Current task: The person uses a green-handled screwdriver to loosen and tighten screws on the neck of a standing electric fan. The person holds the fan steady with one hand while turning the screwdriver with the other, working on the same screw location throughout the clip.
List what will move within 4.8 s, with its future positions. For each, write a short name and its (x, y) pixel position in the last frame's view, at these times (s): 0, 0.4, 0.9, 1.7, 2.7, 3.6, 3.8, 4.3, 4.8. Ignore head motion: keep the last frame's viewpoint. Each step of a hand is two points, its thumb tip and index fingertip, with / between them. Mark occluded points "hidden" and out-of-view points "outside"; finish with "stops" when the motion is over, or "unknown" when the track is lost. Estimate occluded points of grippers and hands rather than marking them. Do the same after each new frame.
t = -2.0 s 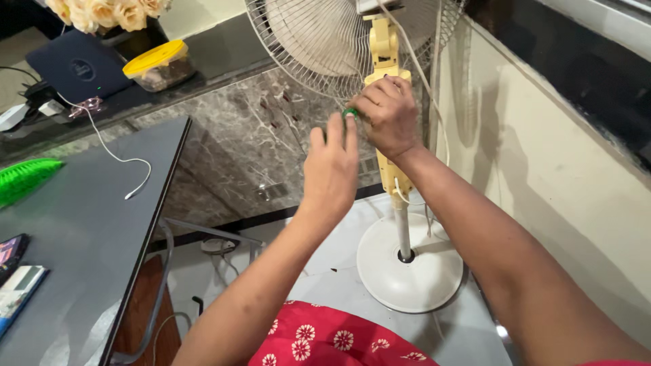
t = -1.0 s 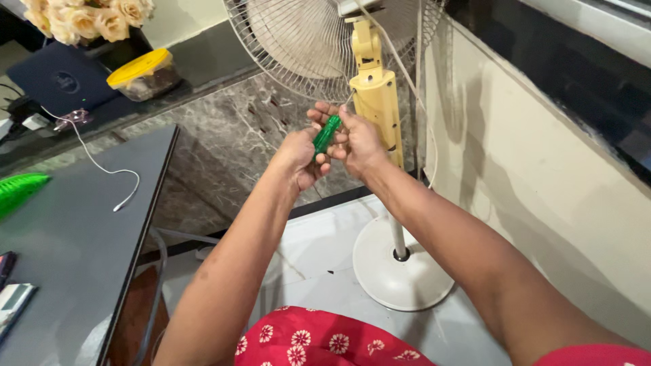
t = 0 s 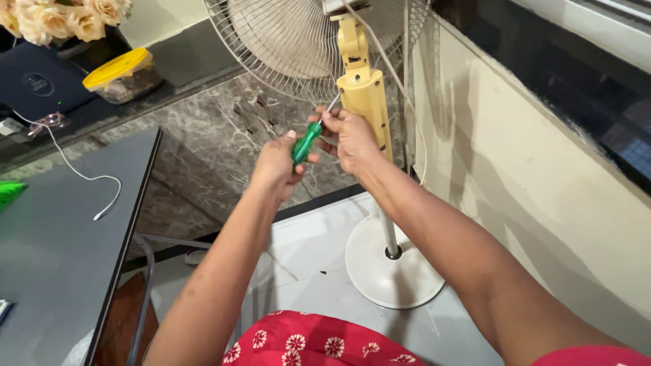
left hand: (302, 132)/(306, 132) (310, 151)/(305, 125) (331, 150)/(309, 129) (333, 133)/(310, 132) (336, 147)/(318, 126) (301, 130)/(318, 138) (325, 142)/(314, 138) (325, 150)/(318, 145) (295, 134)/(310, 138)
right hand: (327, 112)/(320, 110) (325, 103)/(323, 114) (323, 110)/(319, 118) (329, 111)/(323, 118) (328, 108)/(328, 117) (335, 108)/(320, 111) (329, 109)/(325, 115) (323, 107)/(331, 120) (330, 112)/(320, 111)

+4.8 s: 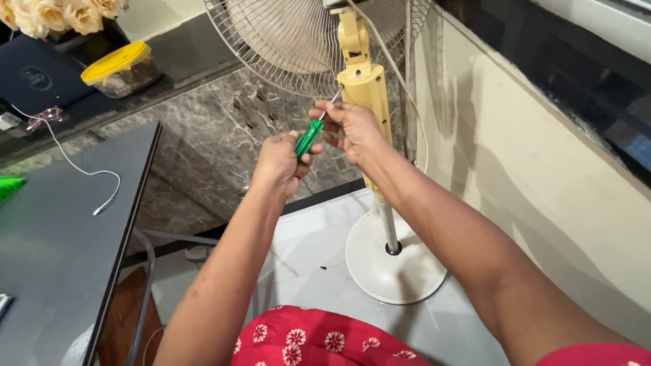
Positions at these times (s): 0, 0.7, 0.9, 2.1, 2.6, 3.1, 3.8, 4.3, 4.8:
green-handled screwdriver: (315, 125) (318, 123) (327, 128) (328, 124) (338, 127) (319, 122) (333, 127) (317, 117) hidden
left hand: (294, 129)/(309, 134) (331, 138)/(331, 126) (317, 135)/(313, 127) (322, 139)/(330, 143) (351, 161)/(328, 123) (311, 134)/(308, 125) (318, 139)/(343, 150) (315, 125)/(309, 121) (341, 127)/(336, 112)
right hand: (330, 107)/(320, 106) (326, 100)/(331, 113) (330, 104)/(329, 115) (326, 104)/(323, 116) (329, 110)/(330, 118) (325, 105)/(328, 117) (328, 106)/(326, 115) (352, 103)/(375, 55) (336, 103)/(334, 80)

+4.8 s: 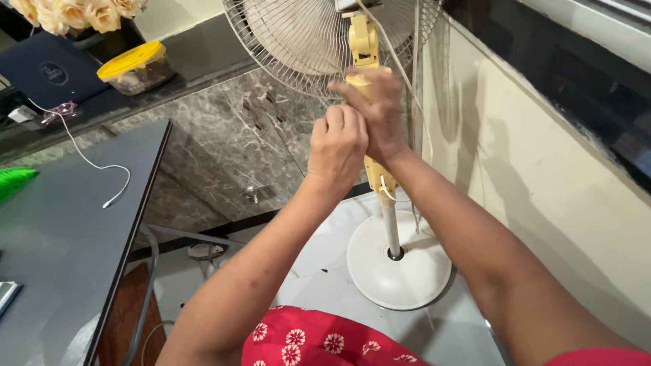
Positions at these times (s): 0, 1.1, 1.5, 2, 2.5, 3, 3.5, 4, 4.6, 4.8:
green-handled screwdriver: hidden (324, 118) (339, 117) (330, 117) (338, 124) (338, 123) (337, 122) (332, 126) (336, 127) (340, 130)
left hand: (352, 130)/(346, 115) (312, 137)/(312, 108) (347, 144)/(343, 117) (320, 136)/(317, 114) (347, 271)/(346, 228) (285, 231)/(270, 202) (374, 249)/(357, 210) (320, 129)/(337, 136) (330, 147)/(332, 120) (339, 145)/(340, 119)
right hand: (347, 106)/(347, 84) (360, 118)/(357, 78) (347, 110)/(343, 103) (341, 122)/(331, 100) (344, 114)/(338, 115) (343, 119)/(338, 113) (341, 112)/(338, 112) (356, 114)/(365, 81) (362, 109)/(384, 76) (357, 105)/(387, 74)

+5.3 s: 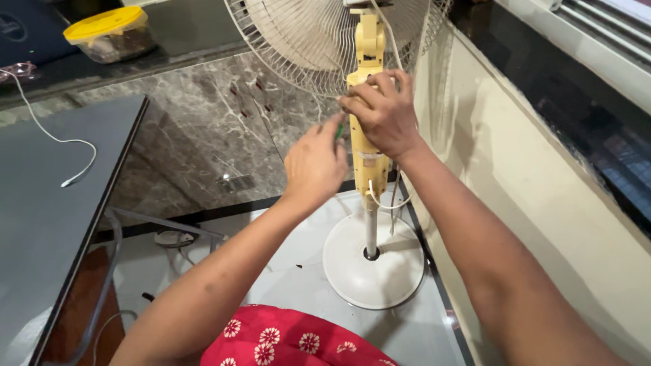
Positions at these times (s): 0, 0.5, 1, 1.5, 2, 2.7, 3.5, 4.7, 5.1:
green-handled screwdriver: (341, 125) (334, 127) (322, 123) (333, 108) (322, 115) (329, 117) (330, 116) (334, 109) (329, 120)
left hand: (337, 146)/(338, 118) (322, 131)/(338, 139) (321, 129)/(322, 140) (322, 129)/(328, 101) (315, 114)/(322, 116) (324, 113)/(326, 107) (332, 137)/(332, 110) (323, 124)/(327, 103) (331, 121)/(337, 112)
right hand: (348, 105)/(342, 101) (359, 99)/(371, 74) (354, 98)/(376, 79) (358, 80)/(369, 83) (367, 73)/(386, 70) (368, 75)/(385, 78) (335, 114)/(334, 103) (350, 81)/(389, 68) (349, 82)/(389, 69)

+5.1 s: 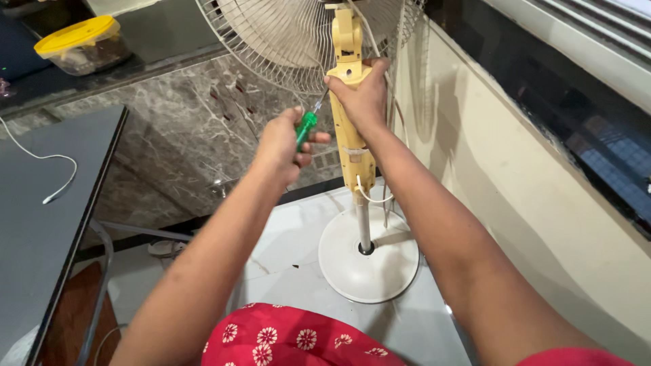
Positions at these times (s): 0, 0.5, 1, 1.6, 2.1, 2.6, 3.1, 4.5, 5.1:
left hand: (312, 119)/(318, 110) (305, 121)/(307, 96) (322, 123)/(300, 97) (295, 120)/(292, 101) (314, 143)/(324, 113) (301, 122)/(310, 118) (300, 131)/(306, 102) (294, 137)/(298, 107) (326, 136)/(313, 113)
right hand: (329, 79)/(368, 64) (349, 68)/(369, 64) (321, 100)/(317, 97) (337, 96)/(367, 59) (333, 80)/(374, 68) (333, 79)/(370, 72) (328, 99)/(373, 63) (331, 100)/(371, 68) (337, 101)/(364, 67)

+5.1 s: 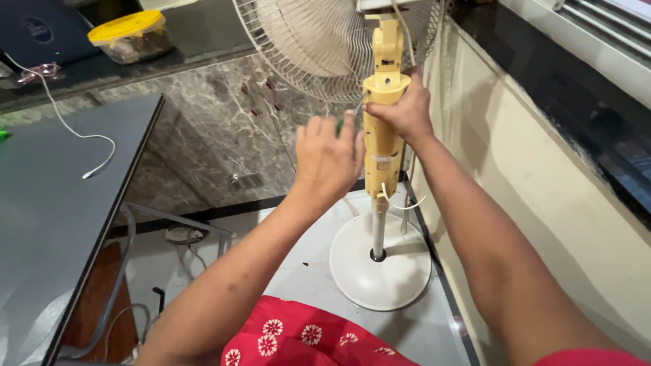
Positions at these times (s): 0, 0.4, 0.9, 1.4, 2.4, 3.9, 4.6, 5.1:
green-handled screwdriver: (344, 121) (345, 115) (350, 122) (346, 126) (360, 123) hidden (345, 115) (338, 109)
left hand: (360, 136)/(349, 113) (343, 115)/(342, 112) (351, 137)/(347, 101) (334, 126)/(353, 130) (364, 137)/(354, 108) (359, 131)/(342, 117) (344, 115)/(349, 131) (320, 124)/(324, 97)
right hand: (368, 104)/(397, 74) (367, 102)/(399, 81) (358, 107)/(359, 104) (361, 106)/(371, 87) (365, 81)/(401, 76) (349, 112)/(347, 101) (366, 110)/(398, 59) (366, 103)/(398, 62)

